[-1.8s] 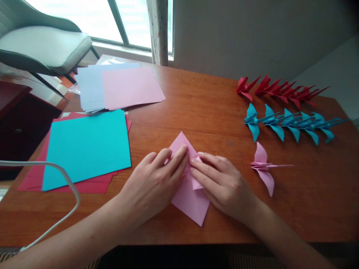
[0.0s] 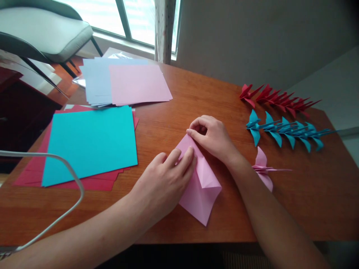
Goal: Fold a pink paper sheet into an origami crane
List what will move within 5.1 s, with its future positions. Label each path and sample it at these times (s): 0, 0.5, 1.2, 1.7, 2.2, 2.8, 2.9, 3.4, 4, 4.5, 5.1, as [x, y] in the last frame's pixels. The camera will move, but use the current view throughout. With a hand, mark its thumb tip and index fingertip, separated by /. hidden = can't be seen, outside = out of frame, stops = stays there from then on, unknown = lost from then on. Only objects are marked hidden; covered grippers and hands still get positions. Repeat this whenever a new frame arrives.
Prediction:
right hand: [189, 131]/[192, 133] [194, 142]/[198, 142] [199, 147]/[204, 147] [187, 128]/[195, 133] [197, 148]/[205, 145] [190, 133]/[199, 137] [187, 129]/[198, 135] [193, 135]/[205, 138] [203, 155]/[210, 147] [195, 137]/[208, 143] [193, 135]/[204, 139]

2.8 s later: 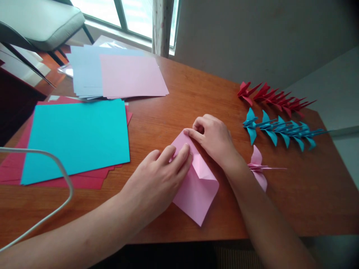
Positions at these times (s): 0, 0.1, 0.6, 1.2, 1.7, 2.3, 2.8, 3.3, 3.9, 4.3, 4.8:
pink origami paper with creases: [190, 177] [189, 178] [190, 176] [189, 176] [190, 177] [189, 175] [187, 173] [186, 173] [188, 163] [189, 165] [187, 170]
left hand: [178, 171]/[190, 155] [178, 170]/[190, 155] [174, 170]/[190, 154] [175, 170]/[190, 156] [174, 170]/[190, 155] [175, 166]/[189, 152] [176, 167]/[187, 155] [175, 167]/[187, 155] [178, 158]/[180, 135] [177, 155]/[183, 135] [185, 149]/[182, 137]
right hand: [186, 130]/[196, 135] [183, 126]/[195, 132] [189, 133]/[201, 136] [199, 153]/[207, 145] [191, 135]/[204, 141] [190, 133]/[201, 137] [197, 154]/[204, 143] [183, 122]/[197, 129] [205, 147]/[204, 135] [199, 151]/[189, 142] [190, 154]/[187, 140]

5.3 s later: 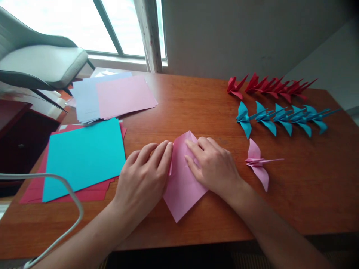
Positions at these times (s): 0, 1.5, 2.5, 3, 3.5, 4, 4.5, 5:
left hand: [165, 163]/[172, 145] [188, 190]/[188, 158] [174, 178]/[188, 158] [175, 179]/[188, 160] [178, 180]/[189, 161] stops
right hand: [188, 155]/[186, 143] [190, 152]/[186, 136] [190, 152]/[186, 136] [190, 152]/[187, 136] stops

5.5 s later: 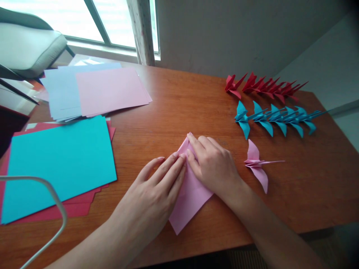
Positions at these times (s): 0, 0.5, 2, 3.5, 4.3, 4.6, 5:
right hand: [191, 150]/[188, 134] [191, 151]/[188, 135] [182, 142]/[183, 122] [172, 152]/[175, 123] [179, 148]/[175, 124] [175, 153]/[174, 125] [177, 148]/[177, 124]

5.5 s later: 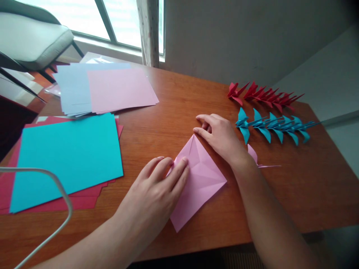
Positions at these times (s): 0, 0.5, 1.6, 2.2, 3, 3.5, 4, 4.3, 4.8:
pink origami paper with creases: [191, 181] [192, 181] [191, 181] [188, 182] [181, 177] [183, 178] [184, 177] [185, 177] [183, 181]
left hand: [176, 184]/[188, 167] [177, 183]/[189, 167] [178, 184]/[188, 167] [175, 180]/[187, 166] [161, 153]/[159, 122] [172, 165]/[178, 149] [174, 162]/[175, 139] [173, 151]/[173, 137] [171, 151]/[175, 136]
right hand: [195, 129]/[195, 121] [192, 135]/[192, 122] [185, 142]/[190, 122] [193, 136]/[190, 127] [201, 152]/[198, 150] [202, 156]/[201, 155] [204, 165]/[204, 164] [206, 165]/[205, 163] [205, 174]/[194, 165]

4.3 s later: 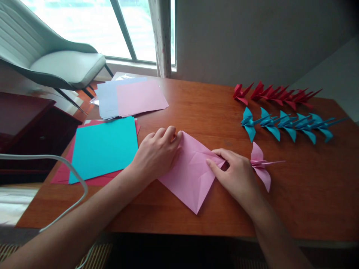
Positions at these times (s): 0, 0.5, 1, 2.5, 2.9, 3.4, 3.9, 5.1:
left hand: [180, 146]/[180, 135] [178, 146]/[182, 134] [177, 146]/[181, 133] [178, 147]/[182, 135] [173, 145]/[181, 134] [171, 145]/[181, 134] [172, 145]/[181, 135] [176, 151]/[184, 138]
right hand: [210, 159]/[209, 158] [208, 166]/[197, 157] [203, 173]/[192, 166] [203, 171]/[192, 163] [211, 155]/[210, 152] [212, 163]/[205, 154] [203, 172]/[192, 165] [202, 172]/[191, 165]

